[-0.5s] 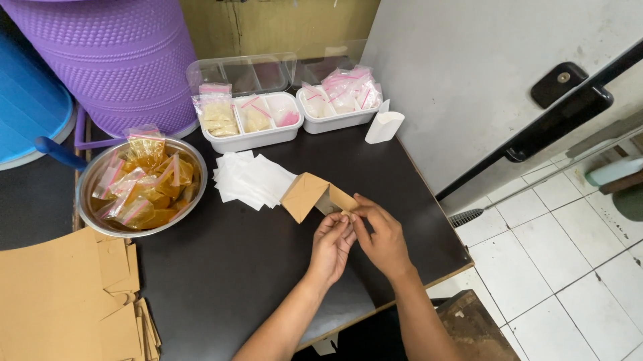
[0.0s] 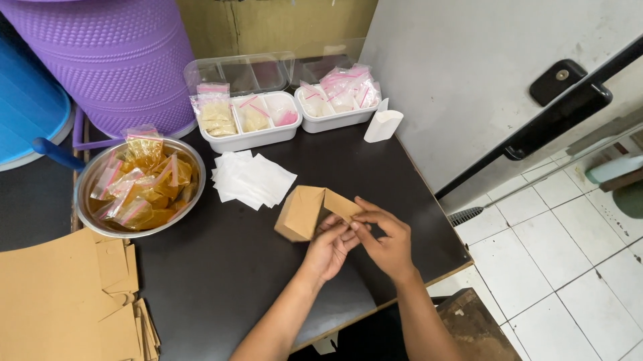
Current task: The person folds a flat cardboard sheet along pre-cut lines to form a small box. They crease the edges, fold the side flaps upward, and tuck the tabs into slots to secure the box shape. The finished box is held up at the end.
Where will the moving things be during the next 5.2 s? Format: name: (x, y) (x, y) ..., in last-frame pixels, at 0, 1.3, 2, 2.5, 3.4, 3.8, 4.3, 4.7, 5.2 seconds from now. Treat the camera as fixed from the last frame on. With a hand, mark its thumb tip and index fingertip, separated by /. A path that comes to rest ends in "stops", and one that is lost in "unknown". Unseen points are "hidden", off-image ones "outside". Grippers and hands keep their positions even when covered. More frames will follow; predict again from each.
brown cardboard box: (315, 211) (324, 194) (338, 200) (322, 199) (320, 204) (335, 197) (362, 209) (349, 219) (341, 217)
left hand: (349, 221)/(351, 213) (355, 214)/(356, 214) (368, 233)/(355, 201) (311, 200)/(316, 188) (318, 200)/(312, 187) (324, 212)/(327, 185) (257, 189)/(276, 182) (318, 210)/(321, 179) (309, 197)/(314, 177)
right hand: (352, 222)/(354, 220) (346, 229)/(352, 214) (363, 217)/(377, 196) (346, 226)/(355, 210) (337, 232)/(348, 219) (357, 222)/(374, 207) (409, 185)/(406, 179) (385, 199)/(391, 181) (363, 232)/(390, 182)

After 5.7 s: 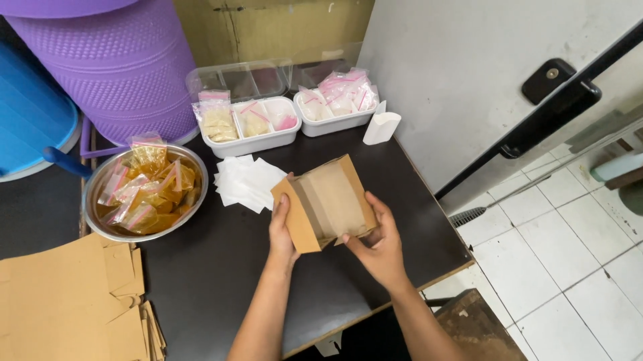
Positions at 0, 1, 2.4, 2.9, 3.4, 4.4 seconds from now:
brown cardboard box: (325, 204) (308, 214) (333, 186) (333, 186) (323, 196) (328, 211)
left hand: (283, 189)/(288, 177) (284, 193)/(287, 192) (343, 221)/(333, 202) (339, 217)/(327, 208) (323, 217)/(293, 181) (316, 212)/(299, 192)
right hand: (344, 237)/(371, 192) (323, 252)/(330, 206) (340, 225)/(352, 192) (343, 228)/(352, 201) (346, 230)/(344, 209) (330, 241)/(347, 194)

